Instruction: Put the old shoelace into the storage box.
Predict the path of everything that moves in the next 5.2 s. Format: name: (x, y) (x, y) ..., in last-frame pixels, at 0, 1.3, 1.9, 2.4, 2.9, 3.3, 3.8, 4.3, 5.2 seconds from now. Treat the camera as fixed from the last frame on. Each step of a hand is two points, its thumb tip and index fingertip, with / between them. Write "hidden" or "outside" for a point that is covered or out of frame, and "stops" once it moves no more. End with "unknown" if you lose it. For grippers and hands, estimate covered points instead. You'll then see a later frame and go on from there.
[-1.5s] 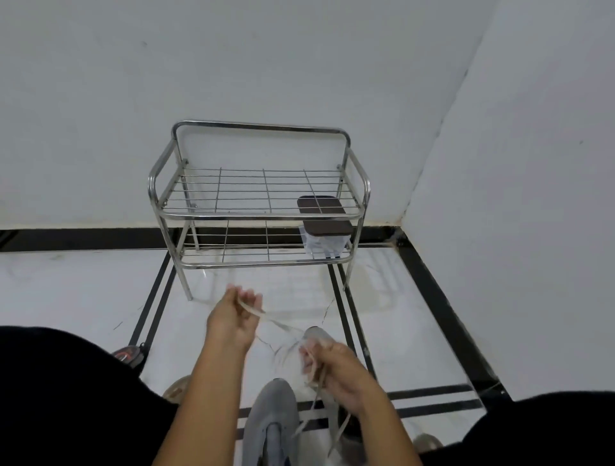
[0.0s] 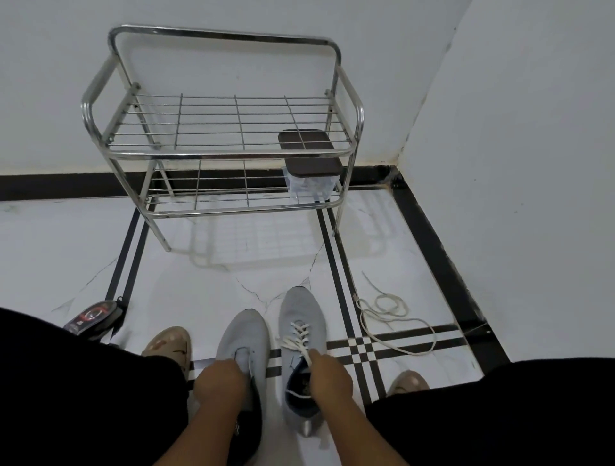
gray sneaker: (303, 357) (292, 359) (292, 359) (290, 356) (291, 365) (291, 369) (292, 364) (291, 363) (285, 363)
white shoelace: (299, 343) (292, 347) (290, 342) (289, 341) (290, 347) (291, 350) (292, 352) (291, 349) (282, 344)
left hand: (240, 367)/(236, 356) (277, 348)/(276, 348) (245, 340)/(239, 343) (278, 356)/(284, 355) (287, 365)/(282, 363) (286, 364)/(283, 365) (225, 330)/(198, 346) (271, 365)/(269, 368) (254, 333)/(269, 348)
right hand: (318, 366)/(310, 356) (314, 351)/(320, 352) (380, 269)/(373, 271) (303, 360)/(294, 359) (299, 368)/(298, 371) (293, 373)/(286, 370) (363, 327)/(355, 338) (301, 373)/(309, 360) (303, 369)/(306, 365)

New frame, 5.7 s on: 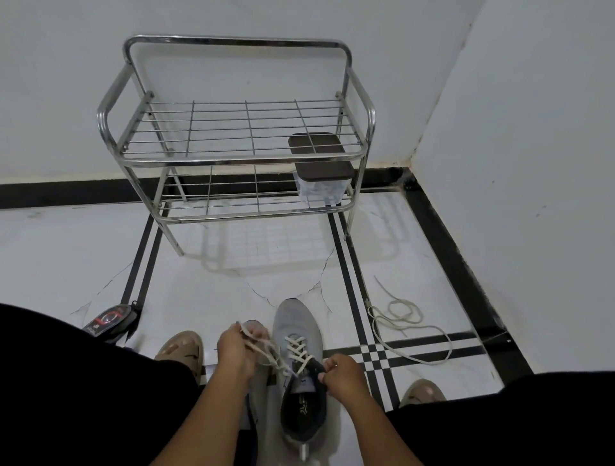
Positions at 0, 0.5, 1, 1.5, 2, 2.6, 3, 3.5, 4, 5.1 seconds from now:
gray sneaker: (301, 373) (300, 377) (300, 374) (306, 376) (302, 377) (301, 385) (302, 381) (298, 385) stops
white shoelace: (286, 355) (296, 357) (295, 357) (292, 355) (296, 356) (301, 363) (292, 354) (295, 361) (292, 360) (289, 361)
left hand: (244, 327)/(251, 329) (286, 342)/(273, 339) (282, 378)/(280, 376) (281, 379)/(284, 379) (281, 378)/(281, 378) (280, 385)/(276, 384) (295, 380)/(298, 361) (305, 365)/(295, 366) (294, 371)/(289, 372) (282, 377)/(275, 380)
right hand: (319, 378)/(323, 374) (324, 386)/(324, 379) (292, 386)/(295, 380) (293, 380)/(294, 374) (294, 379)/(298, 386) (302, 392)/(313, 396) (316, 391)/(316, 396) (313, 386)/(312, 392) (313, 387)/(312, 394) (316, 390)/(318, 380)

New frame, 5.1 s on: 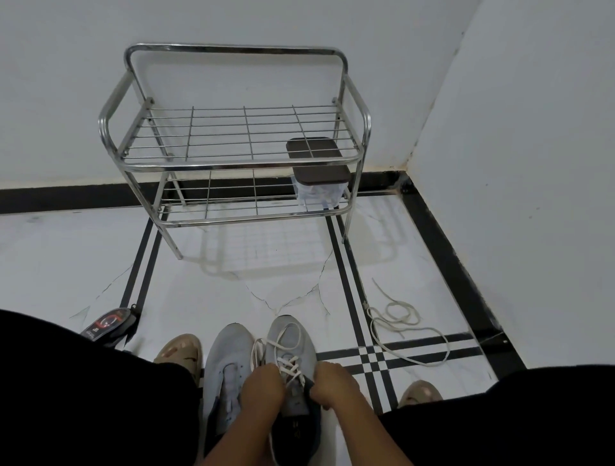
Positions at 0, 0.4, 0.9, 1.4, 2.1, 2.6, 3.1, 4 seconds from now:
gray sneaker: (294, 388) (292, 389) (299, 391) (297, 393) (301, 395) (298, 401) stops
white shoelace: (287, 363) (287, 366) (289, 362) (289, 367) (295, 365) (302, 378) (301, 376) (294, 373)
left hand: (280, 378)/(273, 382) (270, 383)/(266, 386) (278, 384)/(273, 386) (277, 385)/(273, 384) (293, 389)/(299, 371) (296, 384)/(290, 386) (298, 384)/(291, 372) (295, 366)/(288, 377)
right hand: (315, 391)/(316, 382) (299, 369)/(307, 385) (306, 367)/(301, 372) (300, 378)/(301, 381) (318, 386)/(324, 392) (313, 392)/(310, 392) (312, 390)/(309, 395) (316, 392)/(315, 396)

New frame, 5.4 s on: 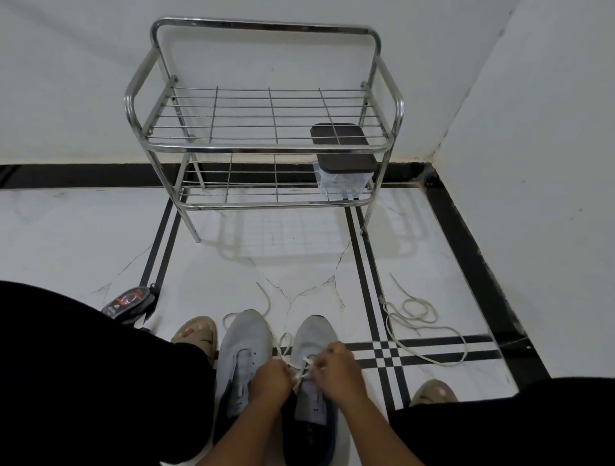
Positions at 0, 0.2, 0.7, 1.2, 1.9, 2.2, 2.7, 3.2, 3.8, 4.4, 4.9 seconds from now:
white shoelace: (300, 370) (300, 368) (299, 370) (309, 364) (313, 364) (314, 369) (306, 375) (295, 361) (288, 363) (299, 362) (302, 368)
left hand: (291, 375)/(286, 377) (290, 376)/(286, 378) (291, 375)/(286, 380) (294, 363)/(288, 370) (314, 353)/(302, 369) (307, 364)/(305, 361) (302, 354)/(296, 352) (234, 315)/(237, 314) (254, 320)/(233, 316) (287, 361)/(288, 362) (288, 366)/(287, 374)
right hand: (314, 365)/(314, 365) (319, 361)/(314, 360) (308, 374)/(307, 372) (321, 362)/(339, 364) (337, 380)/(335, 380) (332, 385)/(331, 388) (329, 385)/(326, 392) (338, 382)/(335, 391) (336, 387)/(338, 390) (312, 371)/(310, 353) (319, 364)/(330, 373)

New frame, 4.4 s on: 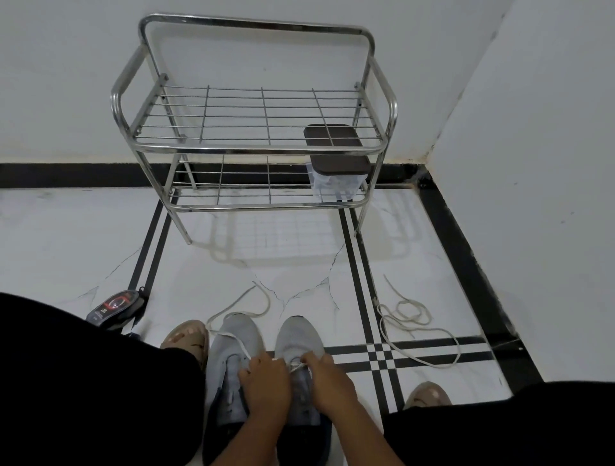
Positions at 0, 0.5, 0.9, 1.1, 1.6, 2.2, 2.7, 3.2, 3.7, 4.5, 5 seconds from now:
gray sneaker: (302, 390) (299, 397) (296, 399) (296, 399) (297, 400) (296, 402) (299, 400) (302, 398) (303, 403) (303, 400) (308, 392)
white shoelace: (292, 366) (295, 372) (290, 375) (290, 374) (293, 377) (291, 378) (308, 375) (307, 366) (299, 369) (301, 365) (283, 352)
left hand: (279, 366)/(281, 366) (281, 371)/(280, 379) (281, 375)/(279, 383) (282, 375)/(281, 381) (285, 378)/(283, 385) (282, 380)/(280, 386) (293, 373)/(296, 368) (296, 379)/(295, 363) (299, 363)/(292, 377) (294, 360)/(292, 355) (230, 317)/(239, 316)
right hand: (306, 376)/(303, 357) (313, 368)/(323, 377) (300, 382)/(300, 375) (299, 379)/(297, 378) (300, 385)/(298, 390) (298, 384)/(295, 382) (321, 368)/(338, 354) (318, 384)/(319, 387) (327, 384)/(322, 382) (325, 385)/(320, 387) (335, 380)/(328, 382)

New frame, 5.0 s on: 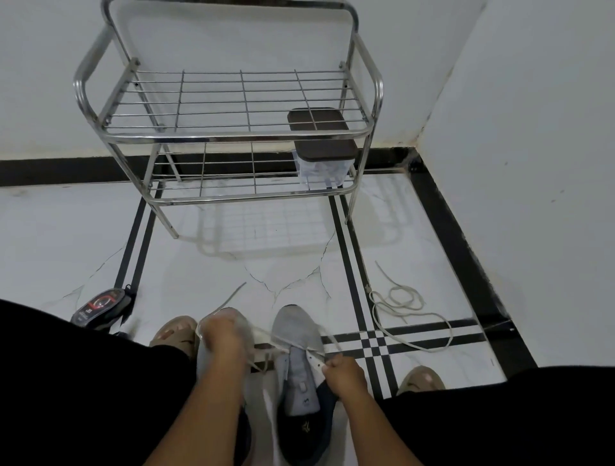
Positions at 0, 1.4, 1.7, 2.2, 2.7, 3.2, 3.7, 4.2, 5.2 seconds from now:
white shoelace: (274, 344) (278, 346) (267, 359) (280, 352) (312, 344) (299, 348) (313, 337) (302, 350) (326, 351)
left hand: (218, 312)/(227, 311) (279, 349)/(283, 354) (242, 297)/(220, 293) (290, 361)/(285, 367) (278, 367)/(273, 381) (279, 366)/(275, 382) (277, 367)/(273, 382) (274, 370)/(275, 377) (284, 356)/(283, 363)
right hand: (328, 369)/(321, 372) (319, 370)/(313, 371) (323, 370)/(327, 371) (301, 362)/(294, 361) (394, 282)/(399, 277) (308, 356)/(306, 345) (320, 315)/(319, 328) (298, 362)/(301, 357) (312, 376)/(312, 381)

